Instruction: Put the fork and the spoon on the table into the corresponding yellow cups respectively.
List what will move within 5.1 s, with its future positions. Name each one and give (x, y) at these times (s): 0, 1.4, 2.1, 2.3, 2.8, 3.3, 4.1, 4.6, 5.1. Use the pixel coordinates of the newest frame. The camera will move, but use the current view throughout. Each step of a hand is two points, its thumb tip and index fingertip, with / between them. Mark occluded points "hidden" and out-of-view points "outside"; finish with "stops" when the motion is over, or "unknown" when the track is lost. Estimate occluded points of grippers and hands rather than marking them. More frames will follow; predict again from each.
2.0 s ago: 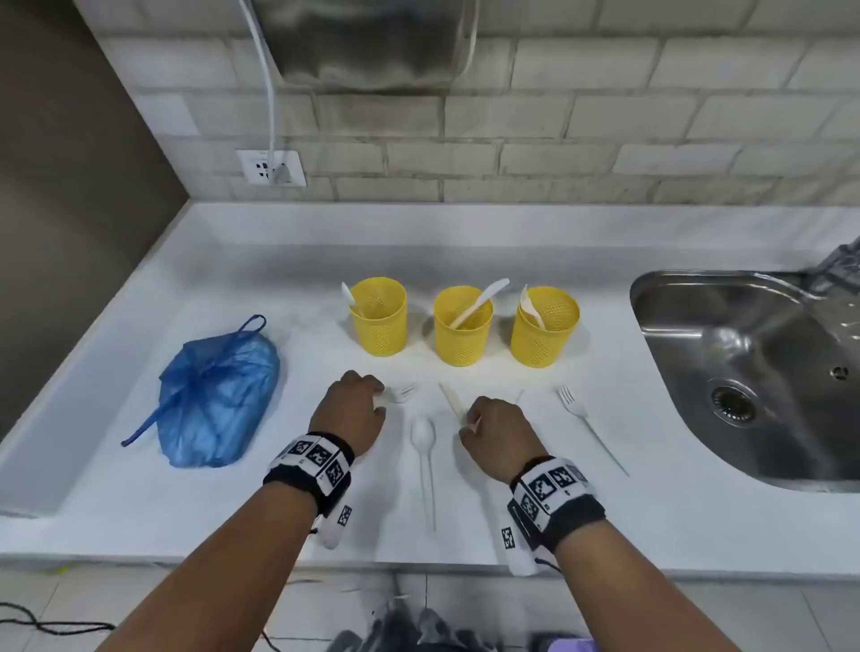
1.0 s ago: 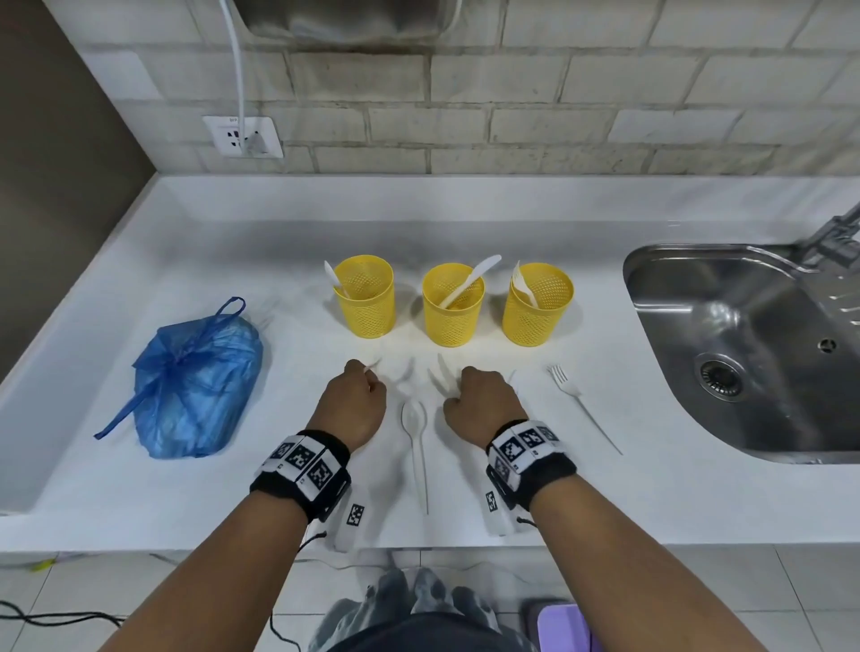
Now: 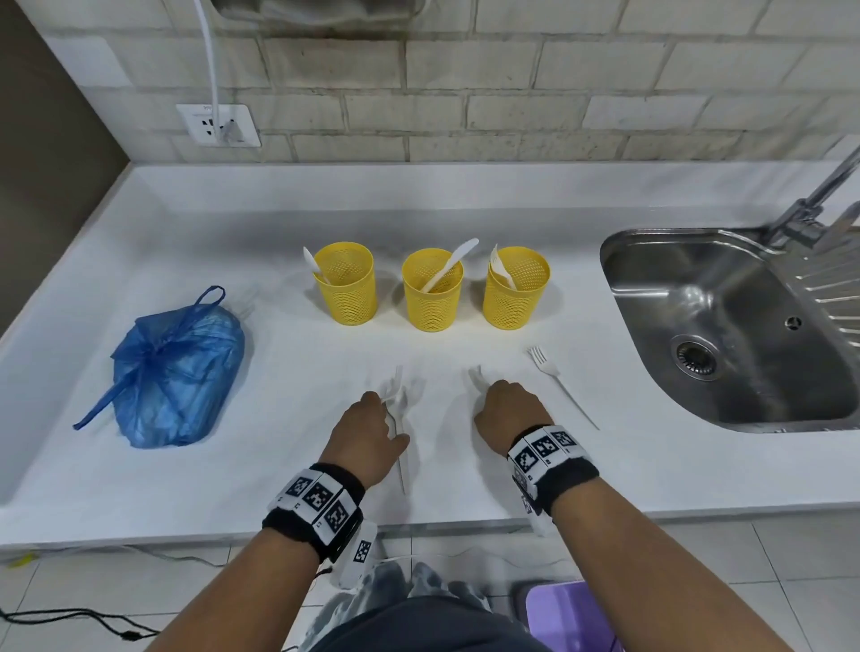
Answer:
white plastic spoon: (398, 425) (424, 375) (437, 355) (450, 355) (462, 372) (476, 401) (447, 355) (393, 313) (365, 304)
white plastic fork: (395, 397) (429, 365) (462, 366) (467, 363) (473, 368) (480, 379) (465, 332) (445, 303) (533, 237)
white plastic fork: (560, 384) (556, 376) (479, 364) (481, 361) (487, 366) (497, 384) (476, 330) (453, 305) (537, 240)
cream plastic knife: (484, 390) (551, 373) (514, 362) (512, 358) (518, 366) (525, 382) (521, 330) (509, 285) (572, 218)
white plastic knife: (488, 395) (559, 373) (516, 357) (514, 354) (522, 364) (530, 382) (526, 323) (513, 279) (575, 212)
left hand: (405, 431)/(383, 418) (422, 396)/(411, 407) (451, 366)/(469, 388) (456, 361)/(463, 401) (471, 379)/(477, 411) (479, 384)/(509, 401) (462, 366)/(456, 381) (406, 349)/(407, 334) (355, 310)/(362, 319)
right hand: (489, 401)/(495, 400) (559, 384)/(571, 385) (479, 375)/(480, 384) (475, 374)/(479, 384) (481, 384)/(485, 396) (493, 396)/(482, 399) (476, 326)/(481, 363) (465, 284)/(472, 310) (547, 215)/(550, 230)

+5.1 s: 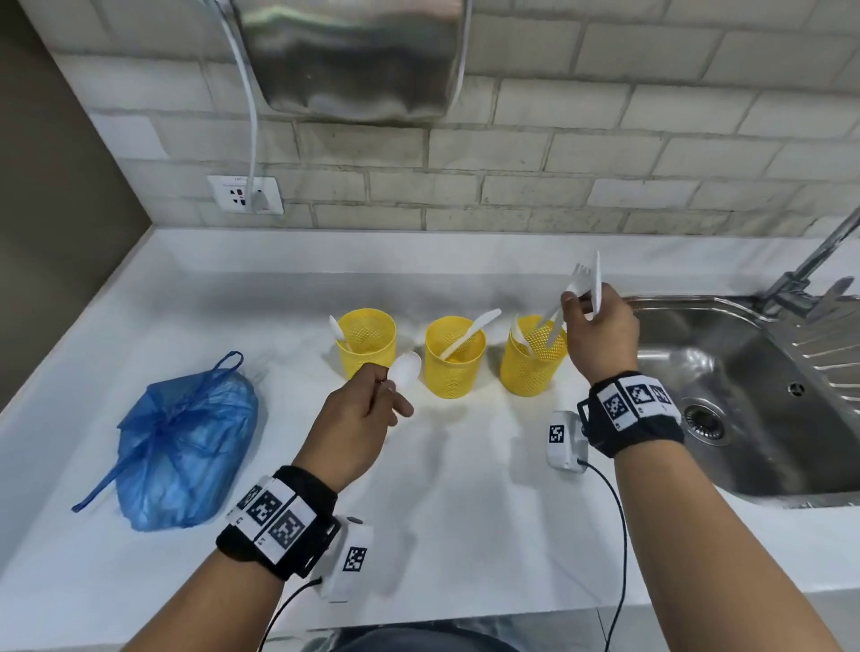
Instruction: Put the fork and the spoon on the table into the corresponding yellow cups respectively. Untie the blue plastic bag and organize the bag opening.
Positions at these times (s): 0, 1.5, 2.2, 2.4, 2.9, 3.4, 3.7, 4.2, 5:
white plastic spoon: (398, 378) (364, 322) (367, 333) stops
white plastic fork: (556, 311) (538, 332) stops
white plastic fork: (563, 315) (546, 339) stops
cream plastic knife: (595, 294) (458, 295) (439, 330) stops
white plastic knife: (598, 289) (453, 288) (447, 325) stops
blue plastic bag of cutlery: (185, 449) (185, 449) (185, 449) (185, 449) (185, 449) (185, 449) (185, 449) (185, 449) (215, 460)
left hand: (388, 384)/(394, 394) (358, 294)/(350, 302) (368, 359)/(366, 347) (363, 356)/(367, 353) (367, 366)/(371, 364) (324, 415)/(316, 397) (233, 484)/(222, 479) (119, 485)/(106, 479) (162, 469)/(168, 449)
right hand: (572, 292)/(574, 305) (450, 304)/(440, 300) (463, 365)/(456, 351) (461, 363)/(455, 362) (459, 364)/(455, 364) (404, 398)/(403, 382) (315, 450)/(320, 412) (238, 445)/(269, 390) (244, 453)/(256, 409)

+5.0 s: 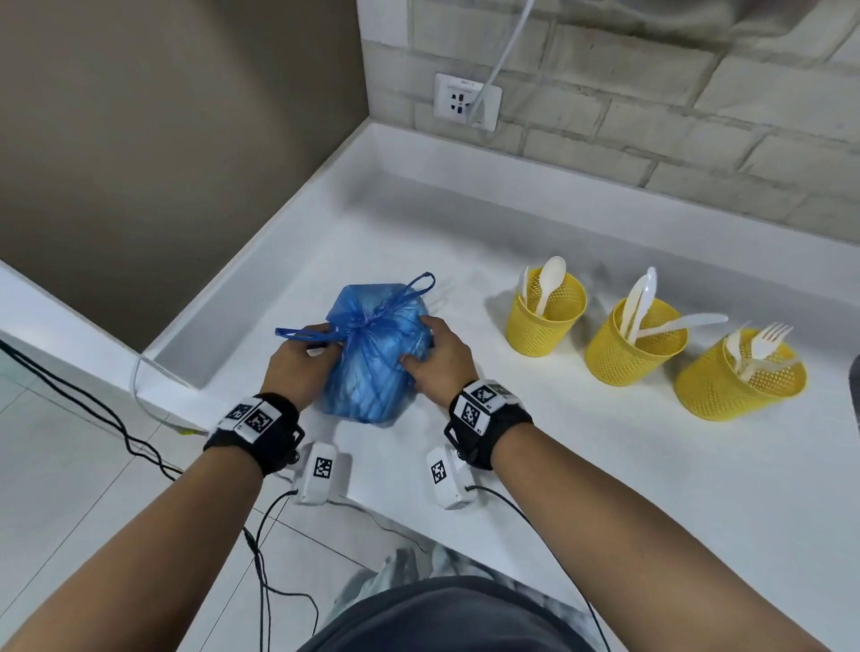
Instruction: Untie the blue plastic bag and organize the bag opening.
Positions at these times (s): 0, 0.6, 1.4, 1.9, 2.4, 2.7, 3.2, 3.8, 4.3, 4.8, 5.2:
blue plastic bag of cutlery: (372, 352) (456, 439) (648, 517) (661, 528) (657, 517) (658, 517) (664, 521) (684, 537) (724, 546) (780, 565) (735, 565)
left hand: (336, 344)/(342, 329) (415, 435)/(410, 408) (595, 497)/(587, 467) (604, 462)/(622, 438) (614, 476)/(624, 456) (620, 471)/(620, 467) (629, 474)/(624, 430) (669, 437)/(663, 439) (641, 402)/(658, 406) (629, 352)/(664, 371) (690, 489)/(667, 417)
right hand: (401, 358)/(418, 321) (490, 447)/(501, 399) (670, 529)/(684, 476) (650, 516)/(665, 511) (652, 508)/(660, 486) (659, 497)/(659, 495) (648, 512)/(660, 488) (660, 494)/(668, 480) (761, 503)/(747, 494) outside (735, 501)/(739, 480)

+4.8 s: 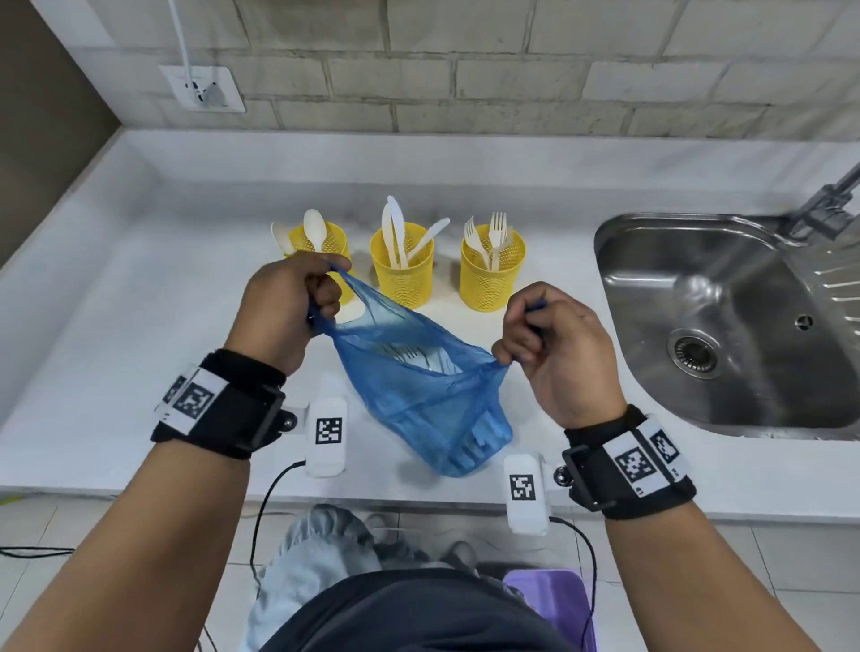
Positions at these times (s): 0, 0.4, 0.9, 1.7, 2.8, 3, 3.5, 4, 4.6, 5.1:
blue plastic bag of cutlery: (425, 384) (432, 403) (424, 385) (419, 376) (419, 395) (421, 392) (425, 396) (421, 394) (415, 393) (414, 398)
left hand: (324, 265)/(347, 271) (416, 362)/(396, 313) (371, 311)/(373, 328) (350, 297)/(356, 321) (353, 355)/(351, 358) (335, 339)/(351, 356) (355, 332)/(346, 353) (335, 380)/(343, 378) (324, 360)/(350, 348) (324, 354)/(344, 357)
right hand: (528, 321)/(512, 323) (442, 357)/(448, 341) (486, 335)/(487, 340) (498, 319)/(488, 334) (496, 358)/(503, 359) (515, 352)/(504, 363) (511, 332)/(513, 361) (504, 384)/(495, 375) (506, 357)/(500, 353) (492, 355)/(487, 362)

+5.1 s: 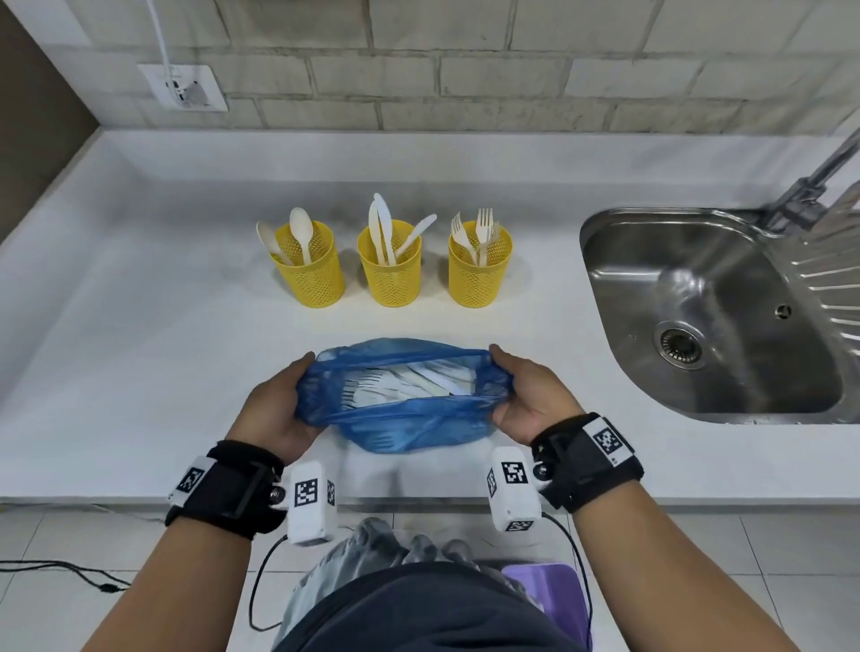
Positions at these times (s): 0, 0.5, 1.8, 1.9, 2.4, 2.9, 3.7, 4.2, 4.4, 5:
blue plastic bag of cutlery: (404, 394) (409, 382) (412, 392) (411, 392) (405, 384) (409, 387) (413, 386) stops
left hand: (313, 353)/(333, 355) (330, 322)/(338, 355) (350, 383)/(322, 400) (349, 402)/(329, 424) (334, 428)/(337, 392) (319, 388)/(327, 384) (342, 327)/(351, 340) (350, 316)/(360, 339) (358, 314)/(353, 335) (342, 359)/(354, 356)
right hand: (482, 349)/(476, 357) (473, 330)/(469, 332) (478, 355)/(502, 378) (473, 364)/(491, 392) (481, 396)/(478, 367) (494, 376)/(499, 364) (483, 336)/(475, 343) (477, 317)/(477, 334) (477, 322)/(485, 350) (497, 365)/(489, 359)

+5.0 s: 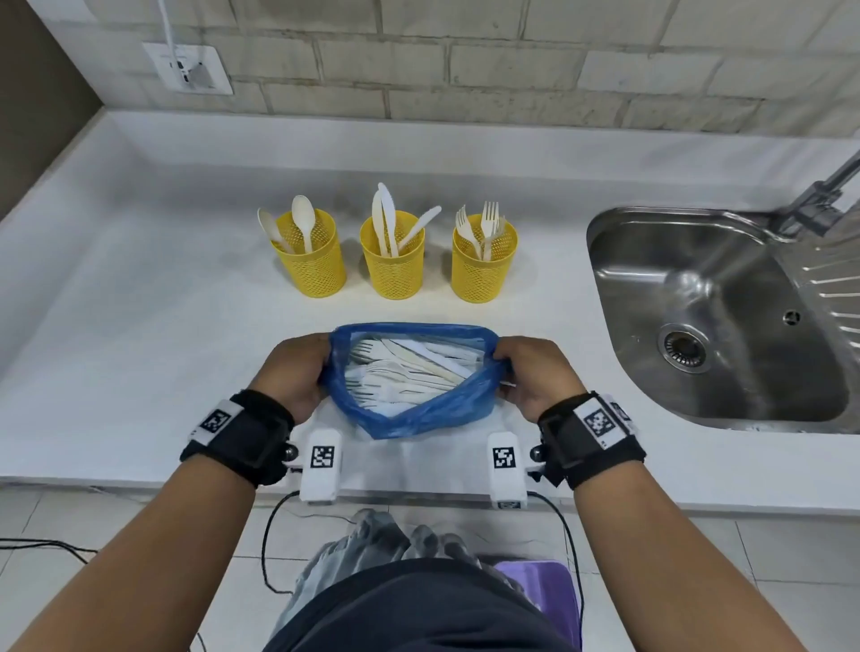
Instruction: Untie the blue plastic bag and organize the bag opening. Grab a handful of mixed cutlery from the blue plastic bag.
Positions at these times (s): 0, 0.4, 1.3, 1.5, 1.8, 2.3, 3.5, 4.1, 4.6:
blue plastic bag of cutlery: (414, 378) (418, 383) (416, 390) (415, 392) (413, 387) (411, 382) (405, 380) (392, 375) (400, 369)
left hand: (340, 351)/(353, 348) (351, 363)/(329, 368) (340, 421)/(344, 403) (365, 429)/(347, 432) (352, 430)/(352, 428) (347, 419)/(350, 419) (386, 371)/(376, 371) (326, 371)/(323, 353) (349, 321)/(359, 333)
right hand: (497, 362)/(490, 356) (490, 362)/(508, 376) (473, 423)/(471, 411) (452, 414)/(463, 428) (449, 423)/(449, 418) (484, 402)/(488, 410) (444, 397)/(465, 410) (459, 365)/(462, 376) (456, 312)/(459, 332)

